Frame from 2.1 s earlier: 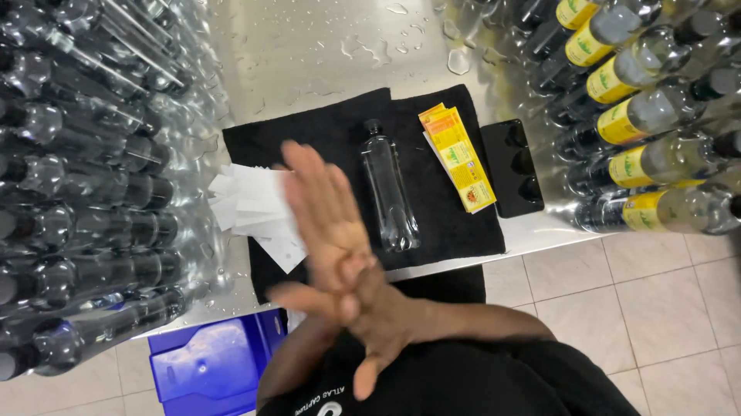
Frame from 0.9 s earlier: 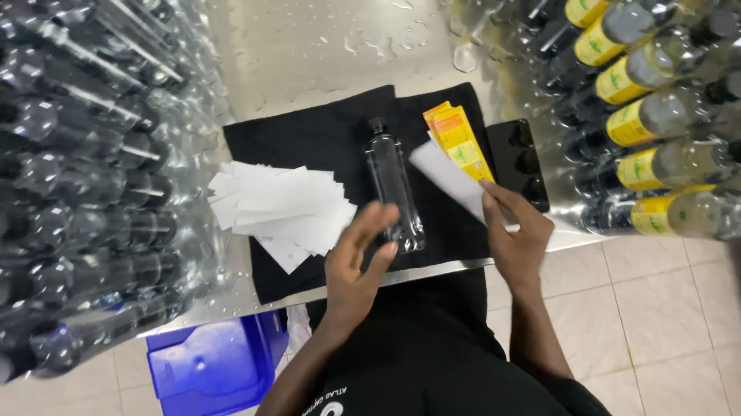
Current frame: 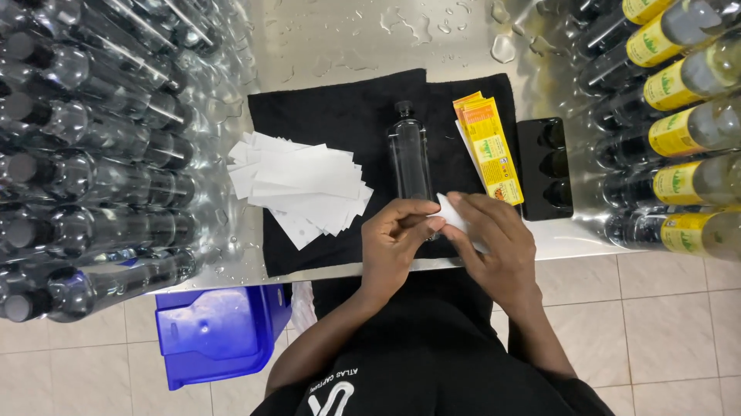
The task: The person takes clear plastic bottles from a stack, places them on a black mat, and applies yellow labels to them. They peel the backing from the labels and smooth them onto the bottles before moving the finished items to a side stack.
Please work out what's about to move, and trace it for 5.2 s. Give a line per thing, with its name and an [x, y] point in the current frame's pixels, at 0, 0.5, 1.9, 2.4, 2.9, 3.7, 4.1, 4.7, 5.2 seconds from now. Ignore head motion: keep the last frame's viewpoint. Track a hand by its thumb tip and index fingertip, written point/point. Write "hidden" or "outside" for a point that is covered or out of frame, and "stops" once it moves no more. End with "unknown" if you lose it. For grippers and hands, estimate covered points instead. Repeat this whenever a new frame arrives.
yellow bottle label: [454, 214] [463, 225] [438, 233] [465, 233] [432, 231] [414, 226] [488, 204] [388, 218] [413, 229]
white label backing strip: [454, 214] [464, 226] [431, 239] [458, 237] [419, 233] [400, 232] [277, 172] [298, 188] [298, 188]
left hand: [439, 220]/[436, 206] [444, 224]/[448, 211] [434, 221]/[420, 182] [457, 268]/[462, 223] [364, 209]/[397, 201] [380, 210]/[410, 200] [214, 166]/[226, 148] [353, 208]/[386, 197] [396, 212]/[389, 184]
right hand: [442, 226]/[451, 200] [451, 225]/[457, 210] [467, 217]/[463, 211] [466, 245]/[462, 238] [471, 235]/[463, 230] [431, 237]/[426, 231] [551, 215]/[553, 207] [432, 264]/[412, 268] [434, 278]/[409, 283]

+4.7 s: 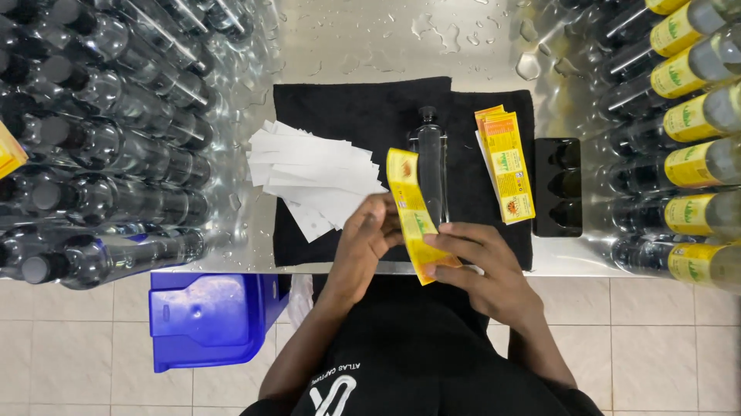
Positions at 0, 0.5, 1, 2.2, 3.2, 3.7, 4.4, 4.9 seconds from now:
yellow bottle label: [416, 217] [435, 232] [413, 240] [433, 188] [435, 167] stops
left hand: [374, 206]/[404, 199] [415, 214]/[408, 186] [397, 217]/[387, 185] [402, 178]/[393, 167] [405, 164]/[400, 151] stops
right hand: [449, 268]/[427, 270] [447, 282]/[422, 285] [455, 289]/[434, 281] [453, 186]/[461, 189] [450, 159]/[455, 160] [453, 161]/[457, 160] [457, 159]/[460, 158] [459, 160]/[460, 159]

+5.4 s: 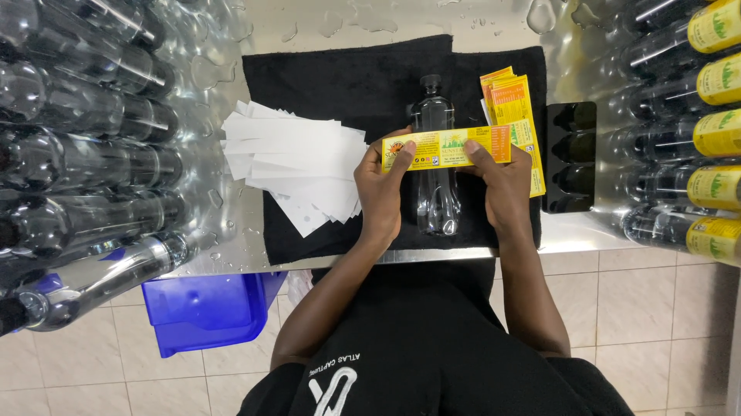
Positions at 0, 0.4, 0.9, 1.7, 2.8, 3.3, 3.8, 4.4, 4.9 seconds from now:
clear plastic bottle with black cap: [435, 158] [435, 158] [435, 158] [490, 195] [431, 228] [428, 227] [460, 243] [457, 230] [457, 227]
yellow bottle label: [446, 149] [447, 148] [453, 151] [511, 232] [451, 259] [448, 261] [488, 268] [466, 253] [466, 248]
left hand: [416, 148]/[407, 136] [416, 149]/[408, 142] [425, 148]/[416, 154] [476, 220]/[454, 167] [368, 238]/[426, 161] [371, 225]/[398, 163] [481, 266]/[451, 171] [495, 264]/[466, 178] [502, 254]/[466, 170]
right hand: [472, 143]/[472, 138] [471, 142]/[473, 141] [463, 146]/[469, 145] [488, 249]/[456, 205] [430, 258]/[464, 218] [434, 282]/[440, 240] [483, 295]/[442, 246] [457, 279]/[459, 239] [447, 275]/[475, 222]

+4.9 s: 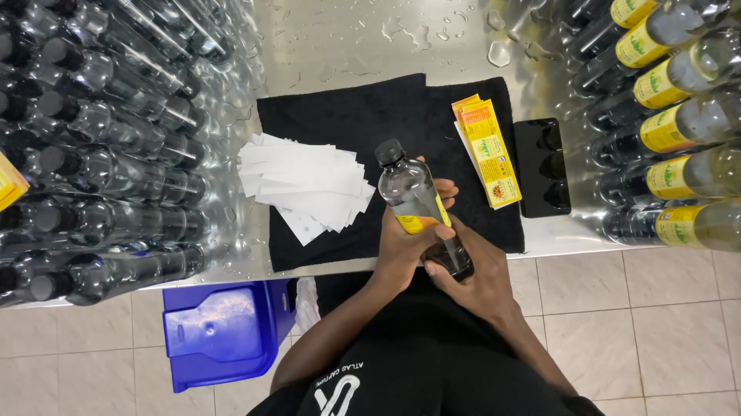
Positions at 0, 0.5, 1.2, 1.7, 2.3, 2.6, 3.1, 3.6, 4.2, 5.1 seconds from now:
clear plastic bottle with black cap: [423, 211] [426, 209] [428, 209] [470, 212] [569, 6] outside outside outside hidden hidden
yellow bottle label: [421, 218] [427, 215] [431, 214] [443, 214] [568, 6] outside outside outside hidden hidden
left hand: [460, 230]/[430, 166] [457, 223]/[423, 168] [471, 231]/[440, 187] [476, 230]/[453, 175] [437, 226]/[409, 175] [430, 218]/[409, 172] [432, 222]/[416, 179] [385, 201]/[394, 160] [345, 243]/[355, 168] [274, 267]/[285, 245]
right hand: [422, 262]/[444, 213] [426, 257]/[455, 215] [431, 253]/[461, 217] [457, 230]/[473, 205] [542, 29]/[569, 18] [551, 4]/outside outside [504, 76]/[499, 67] [332, 133]/[319, 67] [214, 20]/outside

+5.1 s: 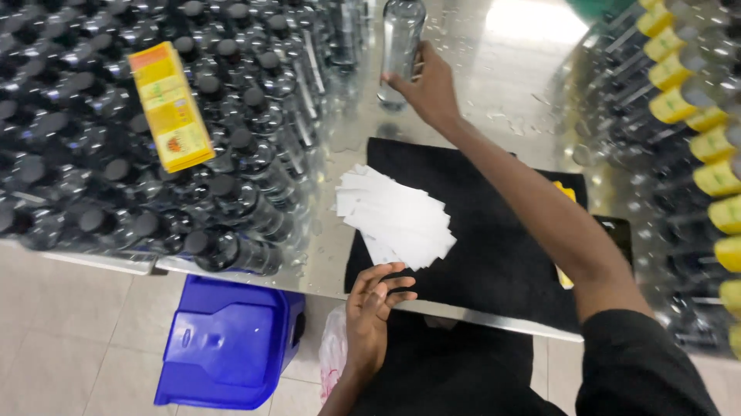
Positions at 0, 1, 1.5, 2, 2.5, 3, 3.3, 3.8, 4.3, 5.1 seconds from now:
clear plastic bottle with black cap: [401, 49] [505, 239] [512, 239] [512, 230] stops
yellow bottle label: [573, 236] [573, 236] [573, 236] [573, 236] [573, 236] [573, 236] [573, 236] [564, 262] [557, 269] [552, 270]
white label backing strip: hidden hidden hidden hidden hidden hidden hidden [566, 261] [560, 268] [551, 269]
left hand: [381, 286]/[391, 269] [469, 273]/[476, 265] [495, 261]/[491, 237] [503, 256]/[500, 231] [493, 254]/[496, 230] [493, 258]/[492, 234] [492, 257]/[490, 232] [545, 251]/[531, 218] [553, 266]/[548, 250] [526, 257]/[526, 242]
right hand: [382, 75]/[407, 55] [495, 247]/[515, 233] [506, 241]/[524, 229] [516, 233]/[523, 228] [524, 231]/[519, 228] [561, 254]/[575, 239] [568, 263]/[570, 252] [602, 275]/[601, 265] [545, 273]/[569, 251] [593, 283]/[586, 286]

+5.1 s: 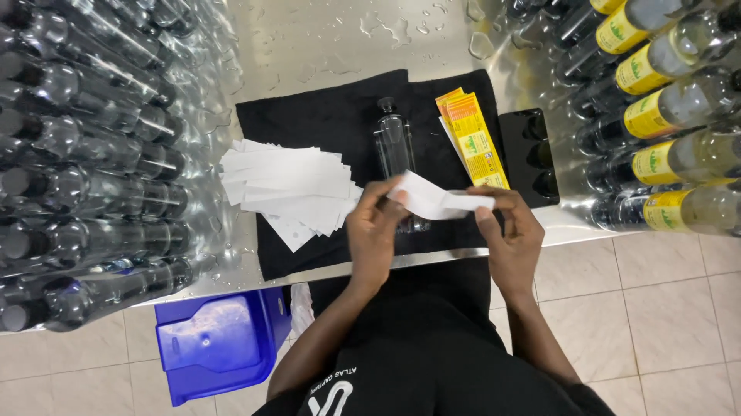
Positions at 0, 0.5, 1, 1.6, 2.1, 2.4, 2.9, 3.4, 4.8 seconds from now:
yellow bottle label: [440, 201] [442, 237] [449, 221] [438, 231] [485, 202] [506, 183] [380, 212] [403, 212] [401, 154]
white label backing strip: [438, 201] [437, 238] [450, 214] [429, 238] [301, 178] [293, 177] stops
left hand: [403, 199]/[405, 179] [438, 218]/[423, 179] [446, 265]/[455, 227] [409, 238]/[426, 231] [238, 178]/[247, 169] [260, 176]/[255, 167] [362, 197]/[367, 184] [374, 210]/[374, 198] [381, 159]/[372, 146]
right hand: [478, 205]/[475, 208] [472, 220]/[470, 204] [497, 226]/[493, 226] [438, 248]/[439, 237] [549, 206]/[549, 197] [547, 212]/[543, 197] [437, 250]/[418, 243] [439, 256]/[433, 224] [420, 151]/[425, 147]

